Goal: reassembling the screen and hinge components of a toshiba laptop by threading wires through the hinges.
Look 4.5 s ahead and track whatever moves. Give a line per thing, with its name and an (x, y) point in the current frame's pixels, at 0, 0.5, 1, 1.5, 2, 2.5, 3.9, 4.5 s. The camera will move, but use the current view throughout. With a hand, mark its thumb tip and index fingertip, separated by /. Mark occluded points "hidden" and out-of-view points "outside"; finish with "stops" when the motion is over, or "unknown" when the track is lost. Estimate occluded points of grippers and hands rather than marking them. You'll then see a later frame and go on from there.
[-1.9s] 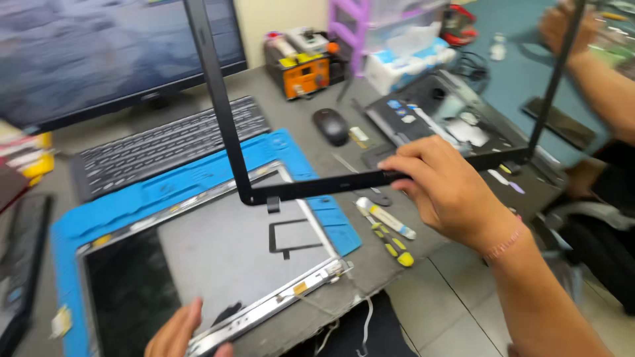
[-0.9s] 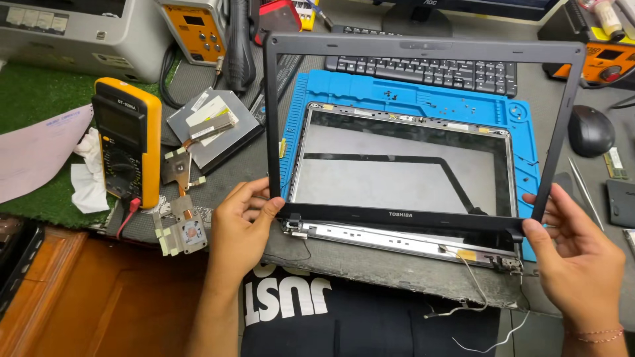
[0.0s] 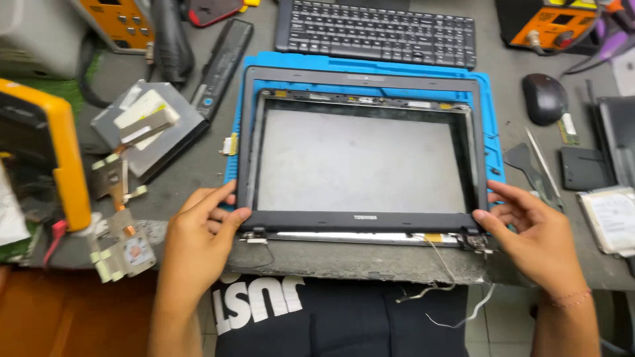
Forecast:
black Toshiba screen bezel: (365, 219) (366, 227) (365, 229) (365, 230) (364, 230) (367, 230) (371, 233) (360, 235)
left hand: (243, 212)/(236, 183) (243, 213)/(235, 185) (242, 219)/(233, 193) (244, 215)/(237, 199) (219, 229)/(245, 197) (275, 244)/(275, 234) (232, 233)/(250, 212) (243, 240)/(250, 217)
right hand: (478, 213)/(488, 182) (480, 225)/(484, 198) (480, 230)/(482, 213) (479, 222)/(483, 208) (504, 233)/(489, 209) (465, 248)/(470, 235) (299, 260)/(296, 230) (270, 235)/(266, 221)

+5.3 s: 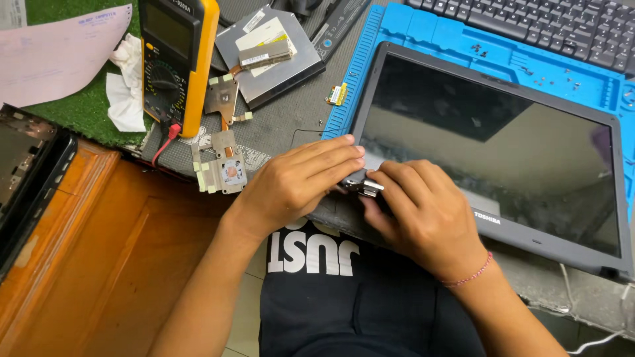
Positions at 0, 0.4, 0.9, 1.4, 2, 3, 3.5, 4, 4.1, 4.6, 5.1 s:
black Toshiba screen bezel: (488, 220) (547, 204) (568, 205) (591, 212) (607, 231) (619, 234) (620, 196) (623, 188) (622, 187) (614, 186) (526, 174)
laptop LCD panel in lid with hinges: (491, 154) (523, 141) (543, 138) (559, 137) (574, 145) (568, 142) (576, 141) (576, 139) (572, 137) (568, 134) (552, 138)
left hand: (345, 178)/(362, 161) (363, 147)/(388, 137) (380, 143)/(398, 133) (392, 146)/(416, 130) (400, 162)/(418, 140) (396, 168)/(408, 143) (390, 156)/(396, 127) (387, 139)/(385, 140) (387, 138)/(384, 141) (385, 139)/(379, 145) (365, 158)/(336, 147)
right hand: (365, 192)/(375, 176) (383, 169)/(417, 156) (393, 165)/(433, 153) (408, 165)/(445, 157) (423, 167)/(433, 154) (401, 208)/(446, 163) (430, 163)/(443, 155) (454, 162)/(455, 150) (449, 161)/(455, 149) (439, 154)/(437, 149) (600, 182)/(574, 172)

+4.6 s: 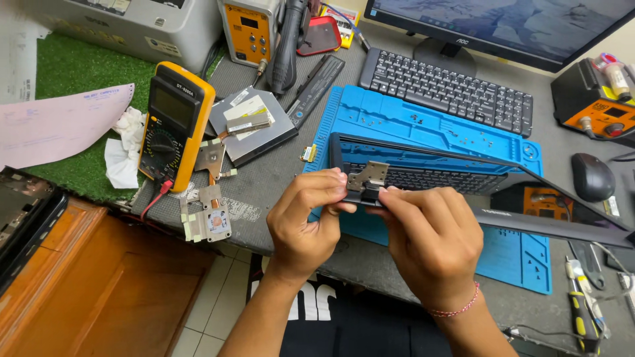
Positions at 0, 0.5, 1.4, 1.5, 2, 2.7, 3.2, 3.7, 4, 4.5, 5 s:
black Toshiba screen bezel: (500, 217) (463, 213) (536, 232) (545, 233) (534, 229) (463, 284) (466, 286) (396, 274) (392, 273) (395, 272) (404, 276)
laptop LCD panel in lid with hinges: (471, 183) (468, 186) (481, 190) (478, 191) (482, 191) (433, 221) (423, 218) stops
grey and white display cables: (613, 273) (613, 273) (613, 273) (613, 273) outside (510, 310) (511, 315) (505, 313) (505, 315) (506, 315) (514, 323)
left hand: (346, 190)/(342, 195) (334, 205)/(310, 197) (509, 235)/(509, 220) (502, 220)/(512, 221) (514, 230)/(524, 241) (426, 274)/(451, 272) (425, 295)/(461, 272) (444, 286)/(461, 291) (458, 297)/(461, 283) (481, 302)/(482, 287) (486, 309)/(482, 286)
right hand: (384, 200)/(383, 196) (492, 215)/(476, 209) (570, 249)/(559, 228) (570, 254)/(587, 236) (620, 262)/(633, 264) (505, 313)/(508, 313) (510, 320)/(521, 323) (508, 318)/(518, 322) (507, 319)/(516, 320) stops

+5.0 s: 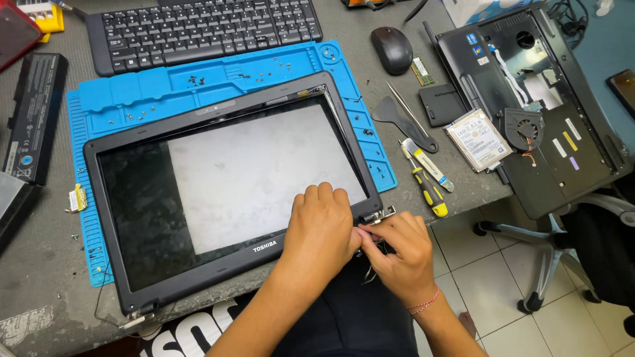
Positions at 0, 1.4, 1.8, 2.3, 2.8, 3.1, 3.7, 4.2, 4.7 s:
black Toshiba screen bezel: (265, 248) (245, 253) (264, 246) (263, 247) (235, 268) (262, 252) (269, 247) stops
grey and white display cables: (365, 233) (362, 243) (361, 242) (366, 252) stops
left hand: (353, 227)/(336, 212) (336, 231)/(335, 216) (350, 205)/(344, 206) (353, 206)/(340, 207) (291, 249)/(299, 238) (215, 278)/(216, 260) (203, 288)/(224, 261) (199, 278)/(219, 261) (115, 229)/(80, 216)
right hand: (357, 229)/(362, 231) (357, 223)/(366, 237) (358, 226)/(365, 238) (407, 190)/(399, 192) (356, 181)/(364, 167) (362, 178)/(369, 167) (362, 175)/(372, 167) stops

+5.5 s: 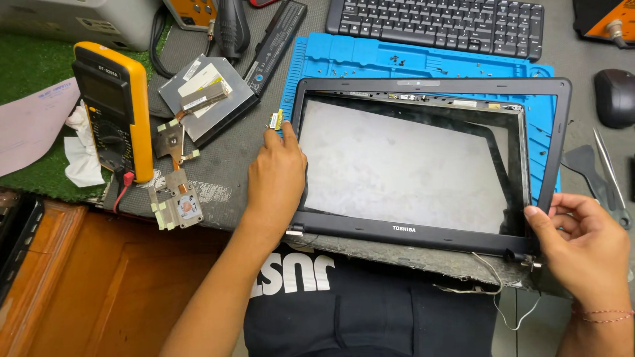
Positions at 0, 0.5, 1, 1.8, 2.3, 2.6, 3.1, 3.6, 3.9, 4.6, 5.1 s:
black Toshiba screen bezel: (404, 230) (404, 231) (413, 232) (380, 229) (404, 231) (402, 230) (402, 231) (405, 231) (408, 231) (421, 231) (436, 233)
left hand: (292, 150)/(284, 125) (307, 162)/(281, 113) (399, 255)/(405, 230) (455, 250)/(456, 228) (496, 249)/(495, 228) (519, 251)/(510, 229) (520, 248)/(509, 230) (527, 248)/(528, 232) (534, 253)/(523, 231) (541, 250)/(530, 230) (524, 246)/(560, 231)
right hand: (533, 209)/(550, 203) (533, 209)/(548, 206) (535, 207)/(548, 204) (535, 211)/(546, 206) (538, 211)/(548, 208) (545, 211)/(550, 209) (541, 239)/(551, 199) (539, 232)/(554, 196) (549, 230)/(555, 204) (581, 245)/(584, 217) (511, 289)/(517, 277)

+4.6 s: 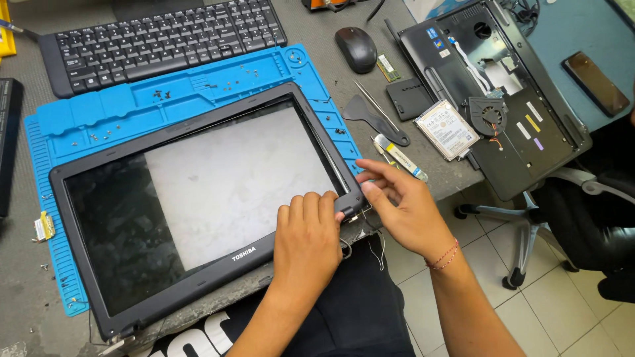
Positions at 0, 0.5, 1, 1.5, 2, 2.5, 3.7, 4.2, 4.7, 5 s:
black Toshiba screen bezel: (244, 255) (236, 260) (225, 270) (231, 262) (239, 255) stops
grey and white display cables: (350, 250) (336, 247) (376, 220) (386, 207) (378, 222) (360, 221) (359, 214) (361, 222) stops
left hand: (340, 211)/(331, 196) (314, 223)/(335, 192) (311, 218)/(332, 188) (312, 220)/(331, 188) (324, 235)/(333, 187) (317, 226)/(328, 185) (324, 224)/(330, 188) stops
right hand: (367, 186)/(360, 162) (346, 250)/(343, 239) (369, 218)/(366, 214) (377, 193)/(370, 188) (362, 222)/(364, 218) (359, 229)/(355, 232) (368, 228)/(357, 228) stops

